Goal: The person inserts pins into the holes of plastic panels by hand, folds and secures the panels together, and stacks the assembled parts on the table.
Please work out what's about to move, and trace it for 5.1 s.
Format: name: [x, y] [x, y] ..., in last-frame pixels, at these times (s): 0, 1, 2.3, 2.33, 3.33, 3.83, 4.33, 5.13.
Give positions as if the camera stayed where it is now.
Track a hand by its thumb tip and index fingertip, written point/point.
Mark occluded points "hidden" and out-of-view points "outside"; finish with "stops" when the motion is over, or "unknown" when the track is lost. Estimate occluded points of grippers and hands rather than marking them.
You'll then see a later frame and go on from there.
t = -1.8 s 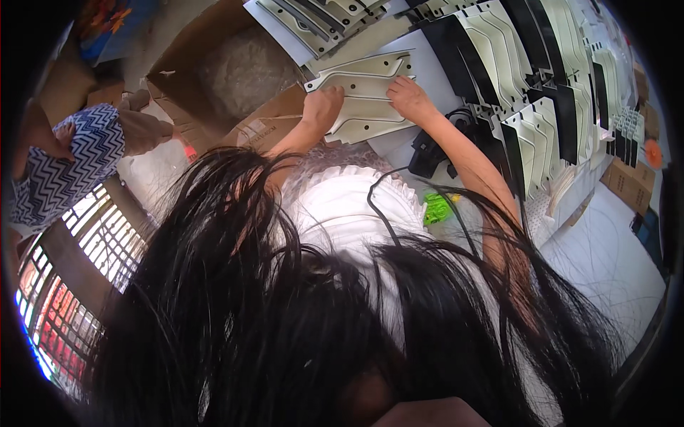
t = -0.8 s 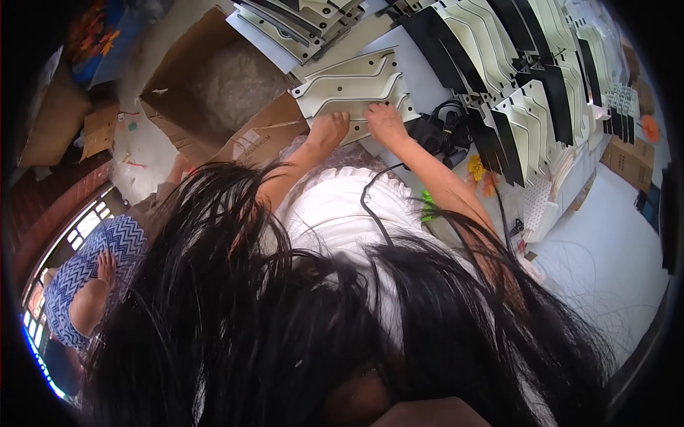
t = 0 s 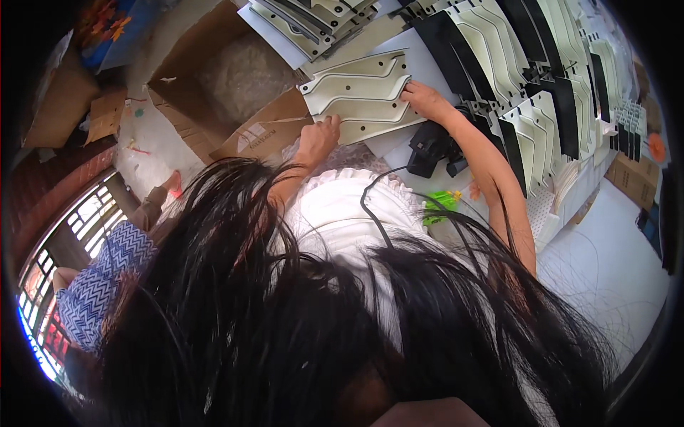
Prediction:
left hand: [334, 129]/[330, 126] [312, 117]/[305, 118] [318, 106]/[322, 111] [316, 107]/[320, 112] [337, 91]/[312, 92] [340, 90]/[310, 90] [335, 90]/[317, 86] [314, 106]/[311, 113]
right hand: [409, 101]/[401, 99] [425, 76]/[419, 67] [411, 63]/[414, 65] [408, 63]/[411, 65] [374, 68]/[375, 64] [373, 68]/[379, 63] [379, 63]/[387, 63] [396, 62]/[389, 52]

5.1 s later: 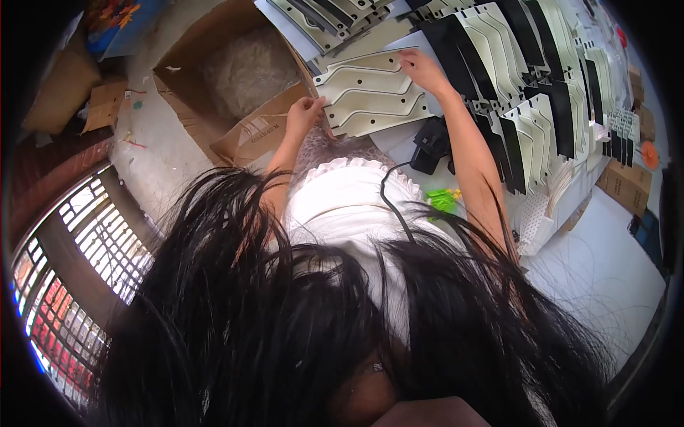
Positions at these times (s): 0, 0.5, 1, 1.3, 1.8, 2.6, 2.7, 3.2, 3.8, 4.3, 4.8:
cream and black ribbed plastic panel: [370, 93] [365, 93] [364, 92] [366, 94] [369, 91] [368, 88] [368, 90] [369, 86] [441, 103] [503, 38] [495, 22]
left hand: [322, 100]/[317, 107] [341, 103]/[338, 89] [332, 108]/[331, 96] [330, 110]/[331, 96] [322, 132]/[318, 119] [366, 117]/[370, 108] [364, 121]/[367, 111] [356, 113]/[363, 106] [407, 136]/[418, 126] [416, 70]/[439, 65] [380, 34]/[429, 21]
right hand: [403, 62]/[396, 53] [396, 95]/[390, 91] [363, 96]/[359, 77] [399, 95]/[394, 80] [420, 124]/[413, 116] [381, 130]/[374, 117] [379, 135]/[374, 124] [404, 117]/[403, 104] [478, 149]/[481, 148] [561, 123]/[565, 94] [544, 105]/[547, 79]

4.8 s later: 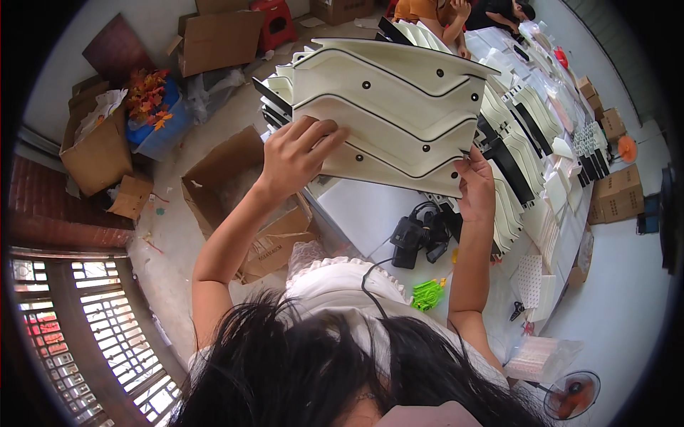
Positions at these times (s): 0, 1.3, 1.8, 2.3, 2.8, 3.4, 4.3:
cream and black ribbed plastic panel: [390, 115] [373, 129] [367, 129] [369, 115] [353, 114] [384, 118] [409, 137]
left hand: [325, 147]/[344, 130] [373, 65]/[362, 58] [357, 55]/[355, 41] [268, 94]/[293, 97] [275, 104]/[292, 104] [326, 138]/[325, 137] [359, 173]/[345, 160]
right hand: [455, 157]/[453, 137] [432, 163]/[431, 146] [427, 157]/[424, 142] [435, 151]/[431, 137] [428, 151]/[421, 147] [433, 171]/[419, 163] [437, 182]/[423, 172]

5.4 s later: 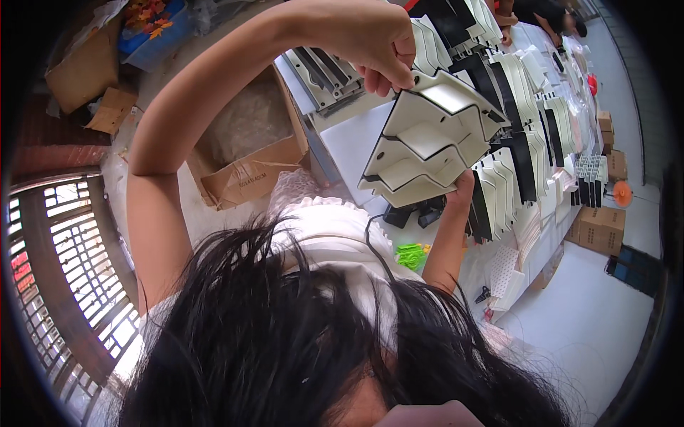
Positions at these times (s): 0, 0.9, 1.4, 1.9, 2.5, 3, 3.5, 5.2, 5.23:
cream and black ribbed plastic panel: [430, 139] [432, 124] [461, 100] [471, 103] [466, 102] [457, 97] [444, 113] [360, 91] [357, 90]
left hand: [410, 80]/[387, 82] [426, 58]/[401, 61] [420, 123]/[425, 73] [414, 108]/[425, 81] [413, 89]/[426, 77] [389, 109]/[397, 91] [377, 97]/[386, 97] [333, 115]/[352, 112] [331, 115]/[351, 112]
right hand: [457, 164]/[454, 149] [451, 157]/[440, 146] [454, 153]/[452, 141] [457, 152]/[455, 140] [455, 151]/[454, 145] [453, 156]/[462, 144] [461, 165]/[475, 150] [418, 162]/[429, 129] [417, 161]/[427, 128]

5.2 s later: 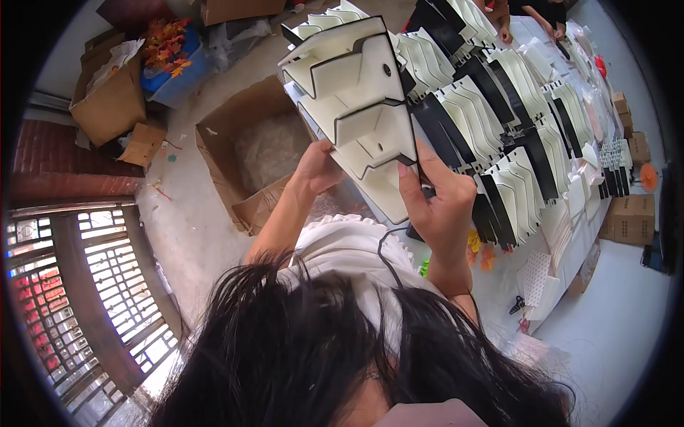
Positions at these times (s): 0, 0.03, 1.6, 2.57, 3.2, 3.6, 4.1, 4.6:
cream and black ribbed plastic panel: [355, 112] [353, 112] [333, 84] [351, 28] stops
left hand: [341, 138]/[359, 133] [339, 137]/[358, 133] [298, 122]/[306, 115] [271, 22]/[282, 26] [287, 26]/[289, 30] [290, 22]/[292, 26] [254, 56]/[256, 52] [270, 203]/[267, 194]
right hand: [405, 167]/[410, 135] [404, 167]/[408, 135] [377, 146]/[376, 93] [380, 76]/[379, 66] [366, 69]/[364, 72] [371, 70]/[366, 78] [459, 43]/[453, 54] [468, 26]/[476, 29]

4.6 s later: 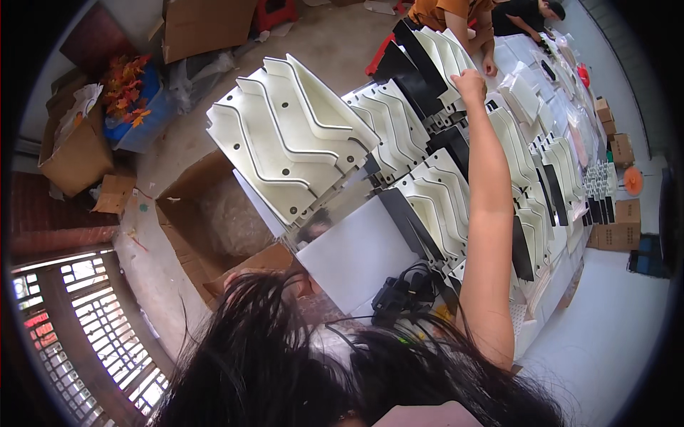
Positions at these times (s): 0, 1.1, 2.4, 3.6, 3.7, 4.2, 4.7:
cream and black ribbed plastic panel: [439, 62] [342, 278] [339, 260] stops
left hand: [239, 281]/[235, 270] [277, 277]/[284, 269] [318, 241]/[318, 236] [325, 240]/[324, 241] stops
right hand: [450, 74]/[460, 76] [374, 285]/[374, 282] [356, 247]/[358, 239] [359, 245]/[359, 244] [360, 244]/[359, 244] [360, 243]/[360, 241] [362, 242]/[361, 238]

